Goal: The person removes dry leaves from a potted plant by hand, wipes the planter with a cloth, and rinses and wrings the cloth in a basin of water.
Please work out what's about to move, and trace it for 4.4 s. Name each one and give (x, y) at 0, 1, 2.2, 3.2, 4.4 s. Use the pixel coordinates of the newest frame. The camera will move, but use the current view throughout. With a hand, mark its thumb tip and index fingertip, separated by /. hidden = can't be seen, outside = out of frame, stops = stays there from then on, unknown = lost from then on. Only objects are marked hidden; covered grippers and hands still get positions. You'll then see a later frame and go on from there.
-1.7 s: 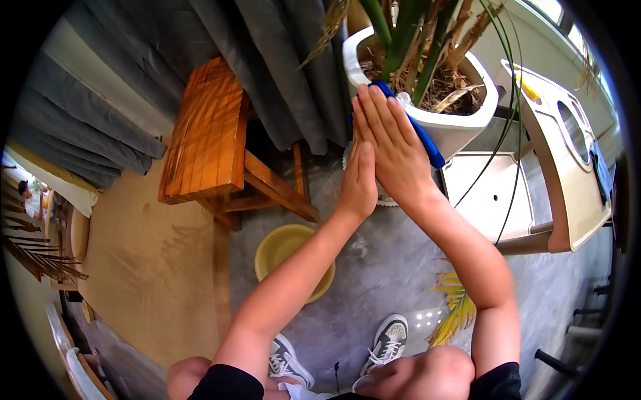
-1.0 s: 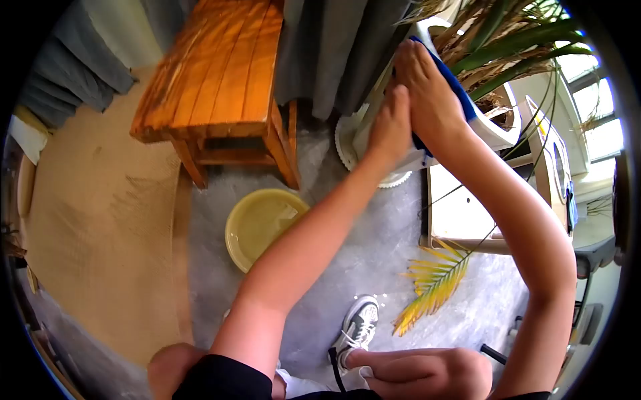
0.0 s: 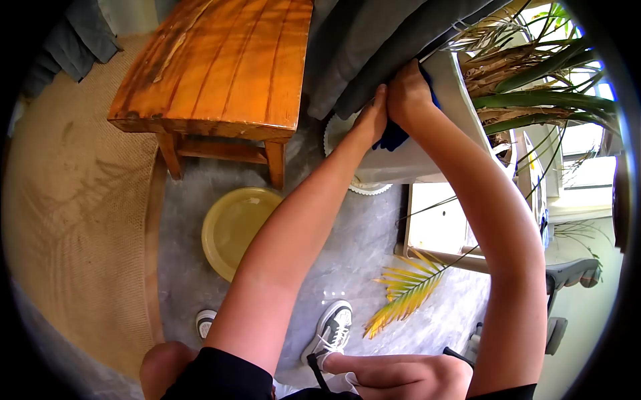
bright blue cleaning cloth: (409, 112) (401, 126) (426, 116) (459, 176) (434, 174)
left hand: (378, 84)/(379, 90) (374, 94)/(379, 103) (418, 62)/(411, 72) (447, 209)/(455, 175) (417, 194)/(438, 177)
right hand: (390, 95)/(398, 78) (382, 107)/(387, 84) (431, 75)/(436, 72) (439, 192)/(464, 182) (417, 176)/(451, 180)

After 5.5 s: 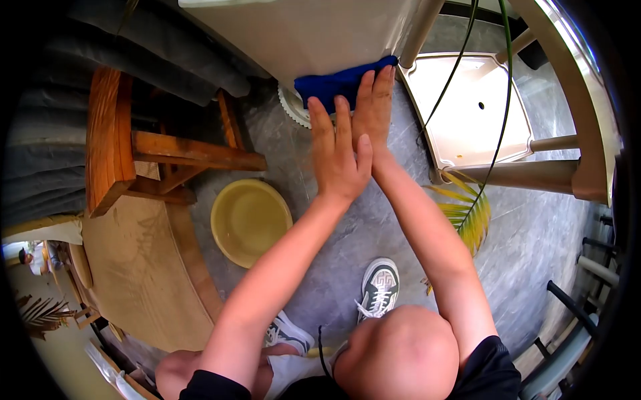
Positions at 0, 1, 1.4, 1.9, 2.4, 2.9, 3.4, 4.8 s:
bright blue cleaning cloth: (343, 85) (331, 24) (349, 70) (346, 103) (345, 15) (350, 82) (352, 107) (413, 117)
left hand: (366, 137)/(342, 98) (375, 75)/(343, 15) (357, 110)/(342, 73) (350, 133)/(341, 106) (363, 73)/(344, 17) (354, 116)/(344, 83) (357, 139)/(349, 114) (411, 138)/(399, 105)
right hand: (338, 98)/(365, 68) (332, 35)/outside (341, 88)/(372, 58) (348, 125)/(358, 95) (333, 48)/(398, 1) (348, 96)/(370, 71) (356, 126)/(365, 100) (428, 120)/(421, 109)

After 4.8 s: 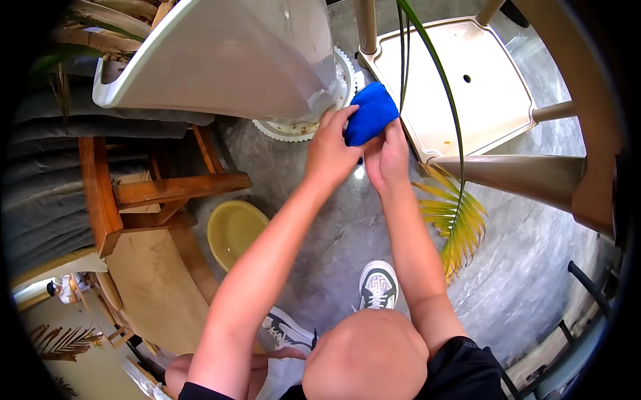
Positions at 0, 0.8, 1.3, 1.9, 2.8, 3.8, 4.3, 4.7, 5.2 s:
bright blue cleaning cloth: (370, 113) (331, 184) (332, 196) (339, 160) (316, 28) (284, 27) (287, 43) (277, 40) (276, 25)
left hand: (370, 139)/(352, 103) (313, 144)/(326, 154) (313, 151)/(334, 160) (315, 173)/(295, 149) (307, 77)/(296, 50) (223, 87)/(178, 15) (208, 93)/(173, 16) (196, 96)/(150, 18) (198, 96)/(148, 20)
right hand: (389, 113)/(379, 101) (392, 193)/(369, 148) (371, 171)/(349, 178) (355, 178)/(383, 135) (309, 65)/(314, 28) (260, 74)/(265, 13) (269, 79)/(274, 29) (260, 80)/(257, 31) (248, 61)/(254, 5)

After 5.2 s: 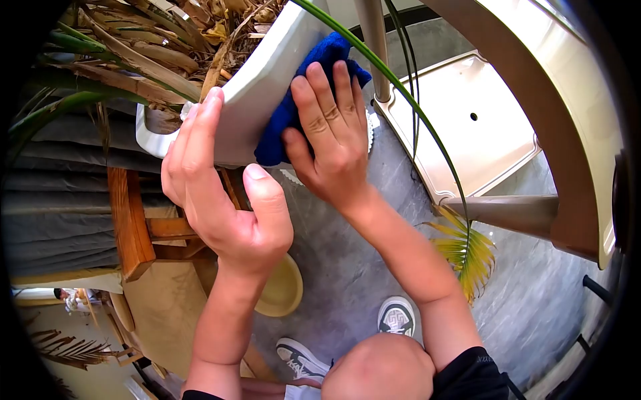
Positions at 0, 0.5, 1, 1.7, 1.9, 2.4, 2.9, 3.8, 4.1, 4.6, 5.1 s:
bright blue cleaning cloth: (309, 100) (319, 108) (314, 112) (299, 82) (284, 74) (322, 103) (337, 109) (341, 122) (347, 132) (343, 109) (341, 97)
left hand: (255, 168)/(210, 98) (251, 167)/(208, 99) (255, 171)/(213, 101) (252, 166)/(209, 101) (254, 167)/(209, 101) (247, 169)/(206, 100) (240, 171)/(197, 97) (248, 172)/(204, 107) (250, 174)/(208, 105) unknown
right hand: (286, 129)/(290, 82) (298, 139)/(305, 96) (292, 148)/(295, 105) (272, 126)/(285, 63) (252, 109)/(260, 46) (315, 114)/(329, 62) (326, 116)/(347, 68) (330, 140)/(343, 100) (333, 150)/(346, 112) (323, 137)/(341, 94) (309, 126)/(329, 76)

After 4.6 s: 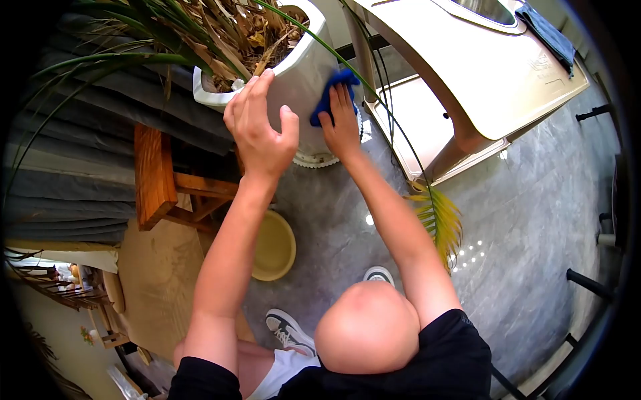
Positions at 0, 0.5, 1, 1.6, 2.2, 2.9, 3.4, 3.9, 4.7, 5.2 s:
bright blue cleaning cloth: (334, 97) (332, 87) (328, 52) (341, 125) (335, 124) (331, 114) (337, 135) (318, 78) (293, 120) (241, 122)
right hand: (320, 114)/(333, 88) (311, 103)/(326, 75) (316, 61)/(333, 33) (335, 126)/(349, 108) (317, 136)/(341, 117) (294, 135)/(319, 117) (316, 151)/(338, 129) (287, 102)/(316, 66) (277, 145)/(284, 111) (250, 141)/(218, 127)

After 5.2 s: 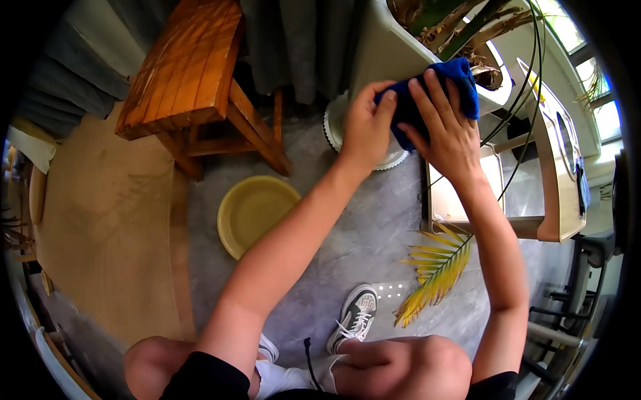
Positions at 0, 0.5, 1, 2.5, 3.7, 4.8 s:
bright blue cleaning cloth: (431, 100) (391, 51) (376, 46) (351, 56) (358, 62) (353, 116)
left hand: (393, 92)/(397, 84) (355, 38)/(336, 30) (387, 48)/(362, 18) (360, 43)/(357, 25) (359, 44)/(359, 26) (341, 105)/(339, 92)
right hand: (411, 121)/(411, 82) (383, 96)/(376, 56) (385, 214)/(382, 195) (418, 104)/(444, 55) (416, 109)/(444, 55) (414, 110)/(442, 54)

